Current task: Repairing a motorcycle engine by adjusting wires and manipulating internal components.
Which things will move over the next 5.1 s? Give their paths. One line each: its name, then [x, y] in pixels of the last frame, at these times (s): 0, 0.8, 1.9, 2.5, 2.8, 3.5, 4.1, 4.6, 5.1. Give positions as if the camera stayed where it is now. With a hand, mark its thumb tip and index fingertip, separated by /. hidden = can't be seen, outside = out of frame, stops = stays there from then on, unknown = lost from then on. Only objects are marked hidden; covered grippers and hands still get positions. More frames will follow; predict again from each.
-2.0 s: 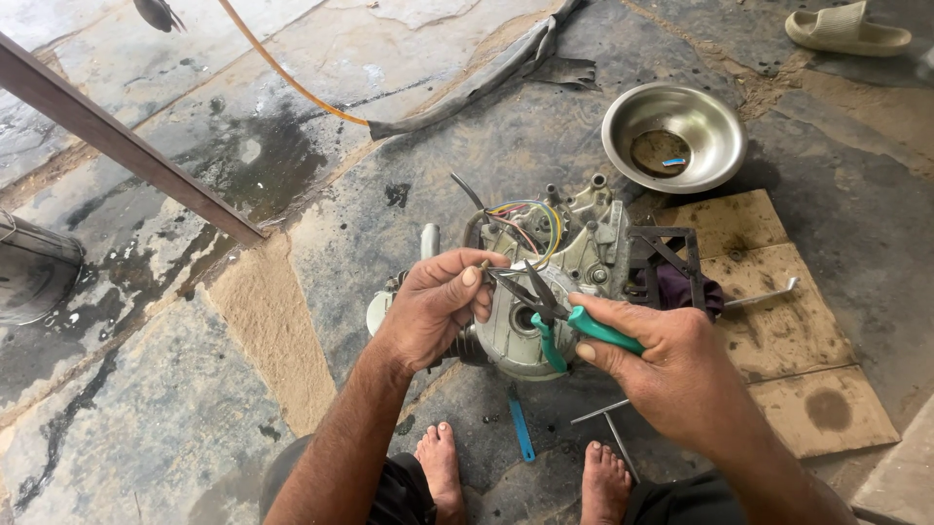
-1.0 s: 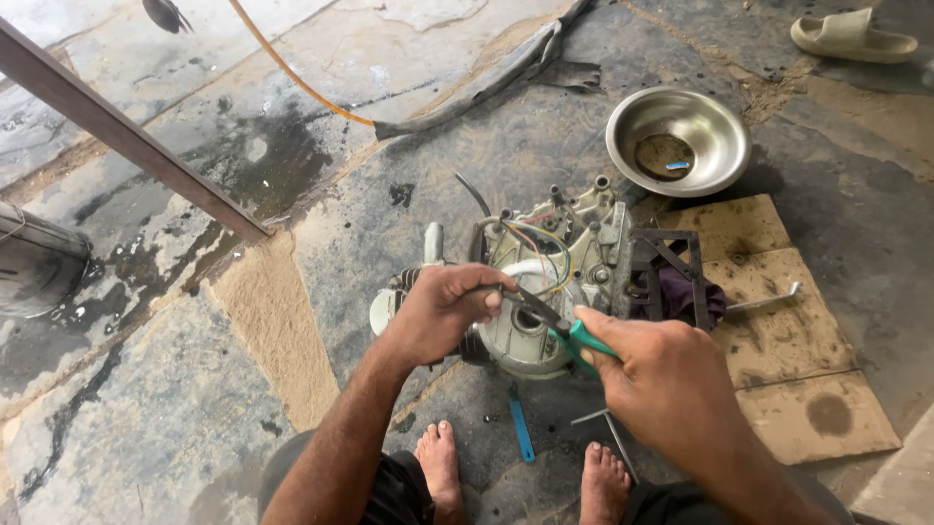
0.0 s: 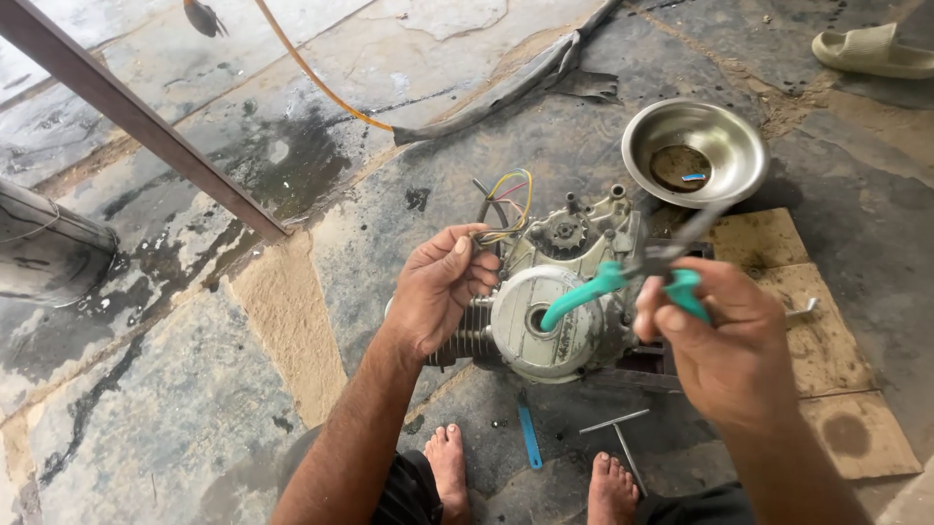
needle-nose pliers with teal handles: [642, 273] [568, 336] [581, 340] [599, 334] [585, 364] [543, 336] [578, 306] [575, 315] [558, 326]
bundle of coloured engine wires: [515, 194] [531, 224] [551, 219] [559, 223] [562, 226] [541, 194] [539, 199] [543, 211] [523, 207]
left hand: [464, 241]/[486, 233] [464, 249]/[490, 249] [491, 269]/[511, 260] [507, 286]/[522, 269] [511, 295]/[524, 274] [505, 259]/[512, 240] [517, 271]/[526, 252] [529, 285]/[539, 268] [524, 282]/[534, 267]
right hand: [670, 320]/[669, 279] [573, 360]/[562, 327] [569, 366]/[593, 349] [594, 345]/[614, 328] [572, 393]/[584, 368] [617, 337]/[550, 324] [574, 321]/[587, 279] [558, 339]/[561, 270] [535, 347]/[543, 273]

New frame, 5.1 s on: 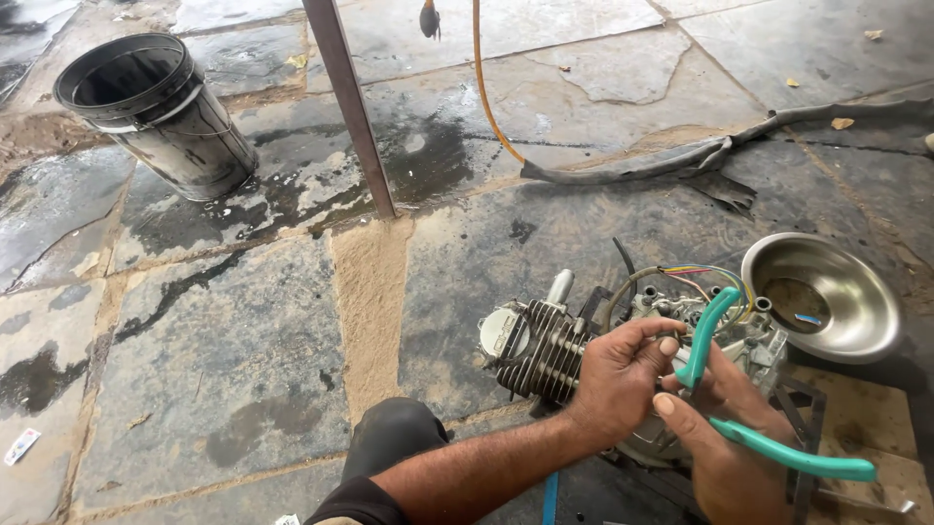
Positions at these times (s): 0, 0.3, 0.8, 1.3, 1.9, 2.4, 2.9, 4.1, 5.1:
needle-nose pliers with teal handles: [696, 397] [726, 398] [793, 392] [793, 402] [761, 410] [762, 408] [765, 398] [815, 408] [762, 411]
bundle of coloured engine wires: [700, 276] [702, 275] [714, 300] [677, 314] [666, 329] [671, 322] [670, 332] [702, 284] [677, 321]
left hand: [675, 343]/[687, 333] [655, 334]/[670, 322] [673, 372]/[682, 351] [675, 384]/[673, 354] [679, 388]/[676, 357] [679, 386]/[680, 356] [679, 382]/[681, 361] [688, 371]/[691, 341] [683, 389]/[680, 360]
right hand: [667, 407]/[694, 342] [699, 390]/[700, 363] [767, 378]/[804, 344] [769, 391]/[804, 354] [732, 395]/[766, 370] [732, 395]/[771, 371] [738, 379]/[769, 355] [796, 390]/[806, 364] [738, 394]/[758, 372]

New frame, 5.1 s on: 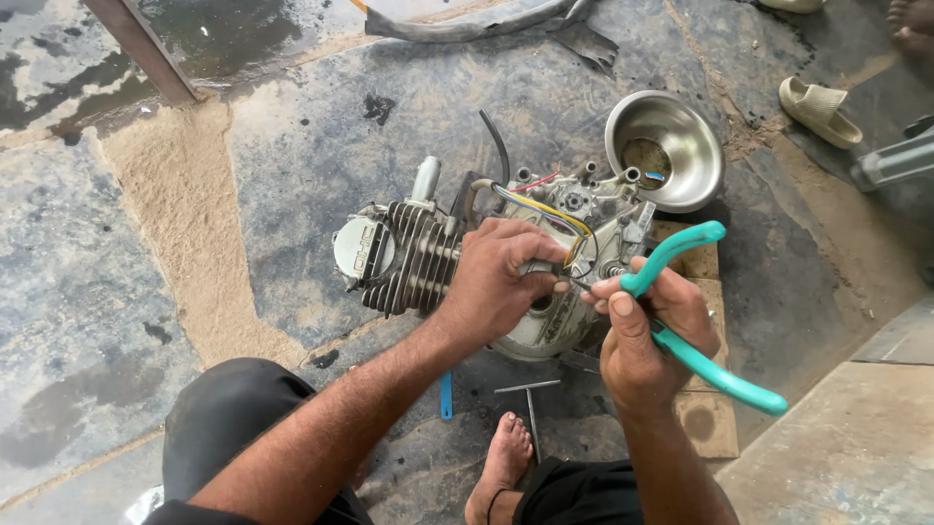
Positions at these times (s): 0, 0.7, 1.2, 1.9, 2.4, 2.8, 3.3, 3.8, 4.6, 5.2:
needle-nose pliers with teal handles: [644, 306] [651, 298] [647, 286] [624, 279] [665, 307] [650, 307] [643, 300] [620, 283] [651, 274] [674, 285]
bundle of coloured engine wires: [556, 214] [555, 214] [553, 212] [550, 208] [557, 211] [559, 211] [561, 214] [554, 210] [578, 205] [573, 211]
left hand: [564, 287]/[560, 258] [562, 289]/[560, 258] [560, 286]/[562, 260] [560, 290]/[558, 265] [561, 294]/[557, 267] [561, 295]/[560, 269] [565, 299]/[559, 270] [563, 297]/[559, 270] [571, 293]/[574, 276] [586, 299]/[584, 272]
right hand: [622, 292]/[639, 265] [630, 284]/[646, 257] [623, 268]/[635, 243] [598, 265]/[602, 241] [648, 295]/[651, 266] [629, 292]/[636, 262] [624, 285]/[629, 257] [597, 260]/[603, 244] [628, 257]/[632, 238] [652, 265]/[656, 245]

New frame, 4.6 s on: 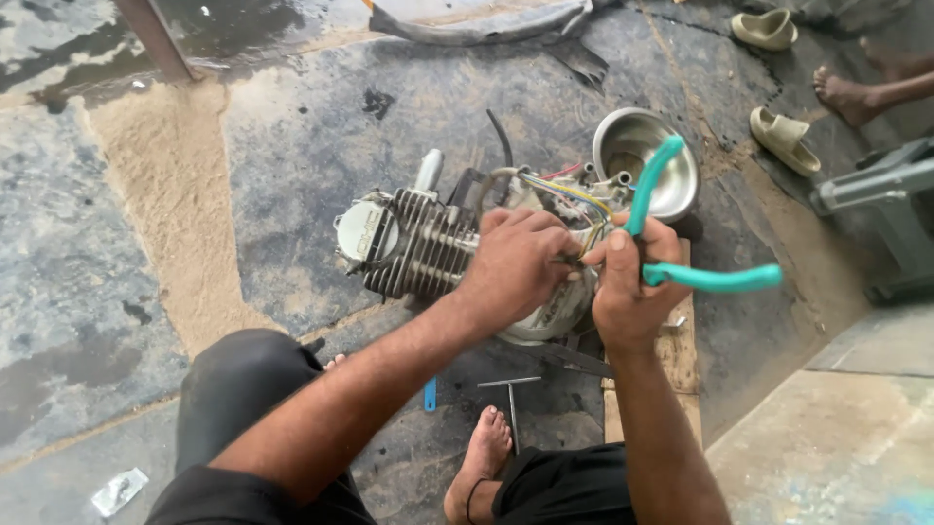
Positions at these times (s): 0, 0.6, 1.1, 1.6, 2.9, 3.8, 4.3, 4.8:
needle-nose pliers with teal handles: [641, 252] [662, 261] [638, 262] [660, 283] [665, 282] [673, 278] [642, 285] [637, 282]
bundle of coloured engine wires: [575, 194] [572, 198] [574, 202] [570, 203] [570, 209] [548, 235] [550, 226] [558, 222]
right hand: [621, 237]/[625, 221] [643, 243]/[646, 226] [623, 246]/[623, 227] [649, 267]/[654, 243] [664, 266]/[658, 248] [661, 265]/[675, 239] [624, 276]/[647, 245] [617, 270]/[643, 240]

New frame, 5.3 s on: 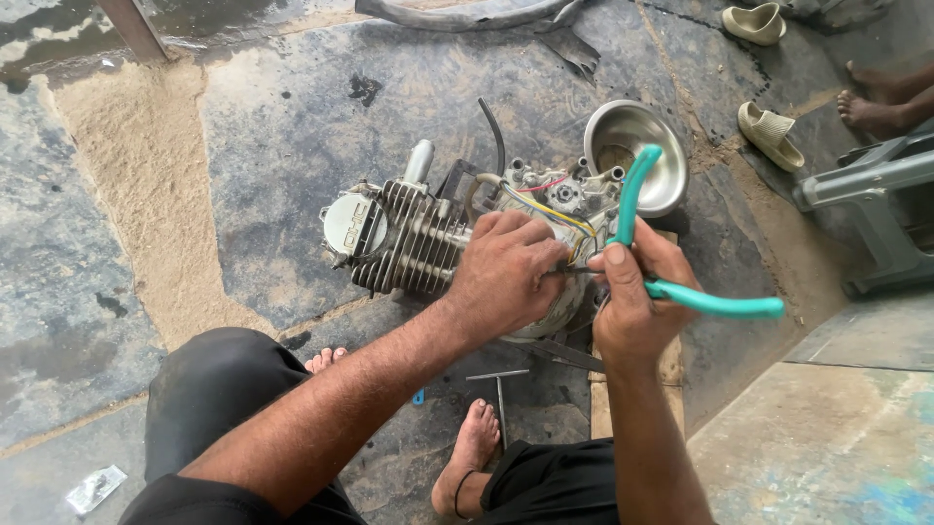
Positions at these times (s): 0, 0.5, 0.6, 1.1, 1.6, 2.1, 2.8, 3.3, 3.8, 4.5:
needle-nose pliers with teal handles: [633, 268] [646, 267] [623, 249] [627, 252] [627, 256] [614, 262] [611, 280] [694, 260] [657, 266] [617, 271]
bundle of coloured engine wires: [558, 214] [567, 202] [561, 197] [559, 204] [558, 205] [550, 204] [547, 213] [548, 210] [539, 202] [545, 190]
left hand: [553, 276]/[560, 258] [582, 280]/[572, 258] [580, 282]/[567, 262] [567, 281]/[563, 261] [575, 284]/[577, 257] [568, 284]/[562, 256] [558, 283]/[565, 265] [569, 288]/[564, 255] [574, 282]/[572, 250] [571, 271]/[575, 234]
right hand: [616, 244]/[629, 219] [629, 239]/[647, 211] [608, 231]/[623, 206] [615, 233]/[624, 211] [613, 239]/[631, 221] [602, 241]/[611, 212] [616, 262]/[615, 257] [729, 239]/[709, 230] [637, 248]/[663, 222] [586, 265]/[599, 252]

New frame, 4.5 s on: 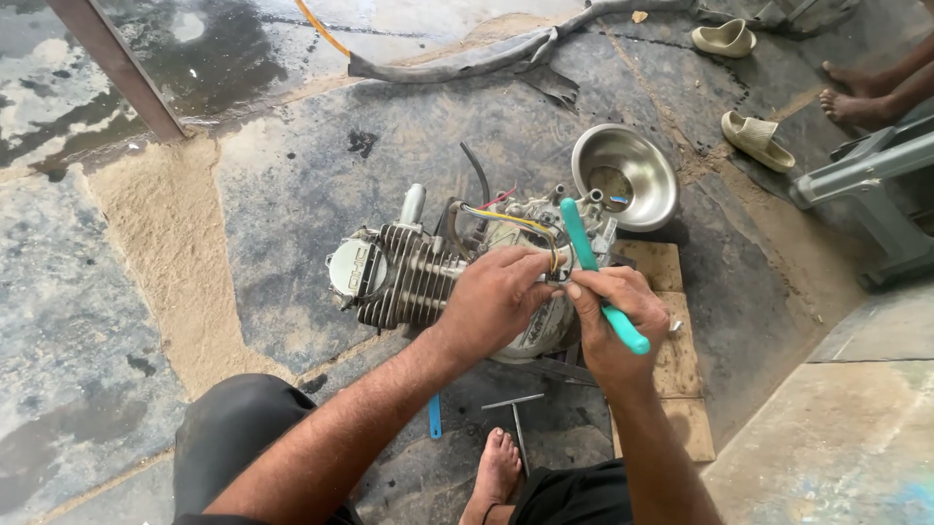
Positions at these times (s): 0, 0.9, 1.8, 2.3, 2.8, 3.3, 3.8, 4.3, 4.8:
needle-nose pliers with teal handles: [598, 289] [609, 280] [618, 293] [615, 296] [612, 298] [605, 292] [616, 301] [622, 292] [616, 292]
left hand: [556, 293]/[556, 258] [561, 300]/[551, 268] [555, 296]/[546, 273] stops
right hand: [569, 286]/[579, 273] [584, 275]/[589, 267] [593, 286]/[606, 272] [589, 287]/[600, 276] [586, 285]/[595, 278] [583, 280]/[589, 273] [594, 288]/[607, 280] [602, 279]/[615, 270] [594, 279]/[608, 269]

